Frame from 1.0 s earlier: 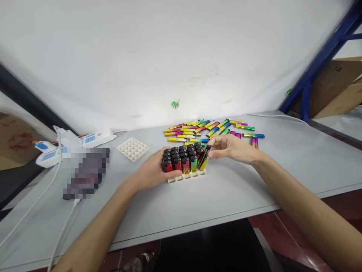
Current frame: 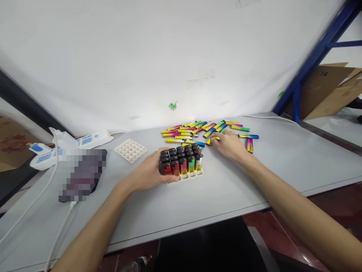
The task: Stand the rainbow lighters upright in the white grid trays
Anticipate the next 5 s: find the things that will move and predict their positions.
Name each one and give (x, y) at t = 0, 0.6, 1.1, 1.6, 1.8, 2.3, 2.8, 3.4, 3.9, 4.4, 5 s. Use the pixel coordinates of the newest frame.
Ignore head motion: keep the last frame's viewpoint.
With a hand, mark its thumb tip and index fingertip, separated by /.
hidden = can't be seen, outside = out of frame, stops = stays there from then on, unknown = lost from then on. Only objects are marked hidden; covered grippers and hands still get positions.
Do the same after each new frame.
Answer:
white grid tray with lighters: (182, 169) (183, 167) (184, 167) (186, 163) (186, 163) (186, 163) (186, 163) (187, 165) (189, 165) (190, 167) (188, 170)
white and gold lighter: hidden (217, 137) (215, 137) (215, 140) (218, 137) (219, 136) (216, 138) (213, 159) (180, 177) (170, 174) (170, 174)
left hand: (179, 176)/(174, 152) (176, 183)/(176, 158) (178, 181)/(175, 159) (183, 177)/(175, 154) (182, 178)/(175, 156) (181, 179)/(174, 159) (181, 181)/(176, 157) (182, 183)/(179, 159) (185, 186)/(179, 166) (182, 183)/(180, 161) (178, 186)/(177, 164)
right hand: (213, 138)/(211, 137) (214, 141)/(215, 137) (213, 125)/(214, 143) (209, 127)/(214, 135) (215, 124)/(218, 141) (216, 124)/(221, 142) (215, 129)/(215, 143) (213, 157)/(216, 155) (181, 178)/(180, 174) (178, 128)/(185, 134) (180, 146)/(183, 141)

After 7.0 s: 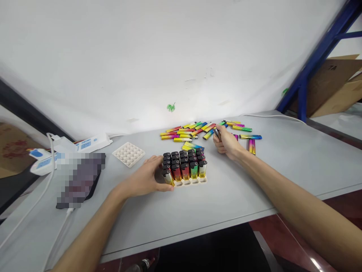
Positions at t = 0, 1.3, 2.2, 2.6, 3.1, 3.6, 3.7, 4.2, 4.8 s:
white and gold lighter: (217, 134) (218, 142) (179, 178) stops
white and gold lighter: (182, 140) (182, 140) (182, 140) (182, 140) (180, 140) (191, 121) (197, 126) (210, 137) (216, 136)
left hand: (174, 188)/(166, 172) (174, 188)/(167, 171) (182, 192)/(179, 163) (183, 186)/(178, 154) (183, 186)/(178, 156) (183, 187)/(178, 157) (183, 186)/(178, 157) (182, 186)/(179, 155) (181, 184)/(180, 157)
right hand: (215, 125)/(220, 139) (212, 132)/(214, 142) (181, 180)/(183, 175) (179, 134)/(186, 142) (177, 144)/(181, 141) (191, 127)/(188, 123) (197, 133)/(194, 127) (207, 128)/(208, 134) (213, 124)/(215, 141)

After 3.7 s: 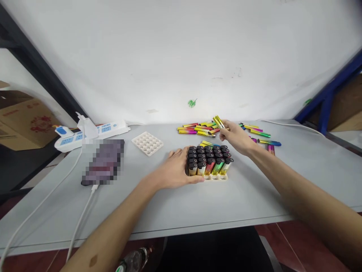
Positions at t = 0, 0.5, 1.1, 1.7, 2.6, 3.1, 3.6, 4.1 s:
white and gold lighter: (219, 123) (233, 136) (240, 135) (241, 136) (255, 131) (215, 171) (214, 170) (220, 166)
left hand: (205, 179)/(199, 151) (204, 178)/(200, 149) (204, 177)/(202, 151) (204, 177)/(200, 150) (201, 182)/(198, 147) (202, 185)/(196, 145) (204, 183)/(194, 138) (202, 183)/(197, 140)
right hand: (219, 130)/(215, 124) (231, 126)/(230, 132) (237, 123)/(238, 141) (237, 125)/(241, 141) (249, 126)/(246, 132) (216, 171)/(216, 165) (216, 168)/(217, 163) (232, 130)/(231, 134)

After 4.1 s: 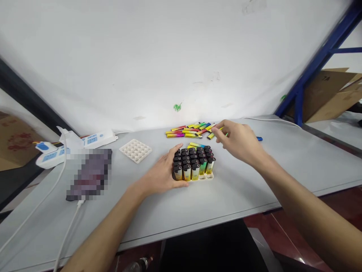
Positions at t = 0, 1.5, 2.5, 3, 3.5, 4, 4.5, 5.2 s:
white grid tray with lighters: (194, 169) (193, 169) (184, 166) (182, 165) stops
blue and gold lighter: (199, 145) (219, 140) (222, 138) (221, 139) (216, 140) (199, 163) (195, 165) (194, 163)
left hand: (189, 185)/(182, 144) (188, 183)/(180, 144) (178, 177)/(171, 141) (178, 176)/(170, 141) (178, 176)/(170, 141) stops
right hand: (213, 132)/(214, 135) (213, 135)/(211, 136) (220, 131)/(224, 143) (219, 132)/(223, 144) (213, 135)/(212, 143) (202, 164)/(202, 157) (199, 167)/(198, 161) (198, 162)/(197, 156)

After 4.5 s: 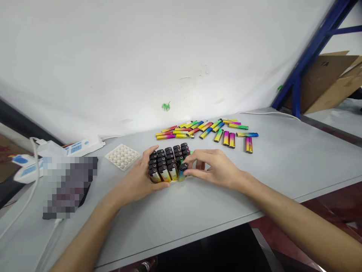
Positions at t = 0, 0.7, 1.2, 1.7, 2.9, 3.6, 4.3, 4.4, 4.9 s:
green and gold lighter: (191, 154) (191, 154) (191, 154) (194, 152) (201, 141) (206, 146) (205, 145) (205, 145) (195, 157)
left hand: (169, 183)/(158, 146) (169, 182)/(158, 146) (169, 182)/(158, 146) (168, 182)/(158, 145) (168, 183)/(159, 146) (168, 183)/(159, 146) (168, 183)/(158, 146) (168, 183)/(158, 146) (166, 178)/(151, 140)
right hand: (185, 174)/(185, 167) (186, 168)/(186, 161) (187, 162)/(196, 167) (197, 156)/(201, 154) (199, 138)/(199, 149) (204, 137)/(210, 153) (203, 135)/(206, 153) (203, 134)/(200, 150) (195, 154)/(201, 155)

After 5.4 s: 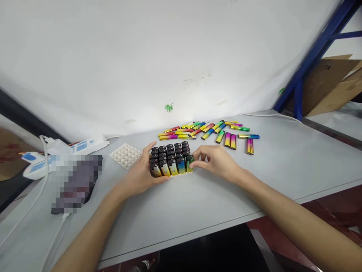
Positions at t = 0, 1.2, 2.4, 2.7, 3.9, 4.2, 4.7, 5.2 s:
white grid tray with lighters: (172, 165) (146, 147) (127, 141) stops
empty white grid tray: (126, 156) (143, 185) (187, 163) (189, 163) (191, 160) stops
green and gold lighter: (190, 163) (139, 141) stops
red and gold lighter: (195, 132) (195, 132) (198, 134) (203, 132) (204, 137) (208, 139) stops
left hand: (169, 176)/(155, 142) (173, 207)/(168, 183) (193, 176)/(192, 161) (189, 175)/(190, 159) (184, 175)/(180, 153) (181, 173)/(178, 156) (183, 175)/(178, 156) (183, 175)/(177, 157)
right hand: (190, 164)/(196, 165) (153, 158)/(162, 139) (194, 139)/(194, 138) (203, 133)/(200, 131) (199, 128)/(201, 135) (206, 126)/(208, 143) (205, 129)/(209, 144) (207, 128)/(202, 141)

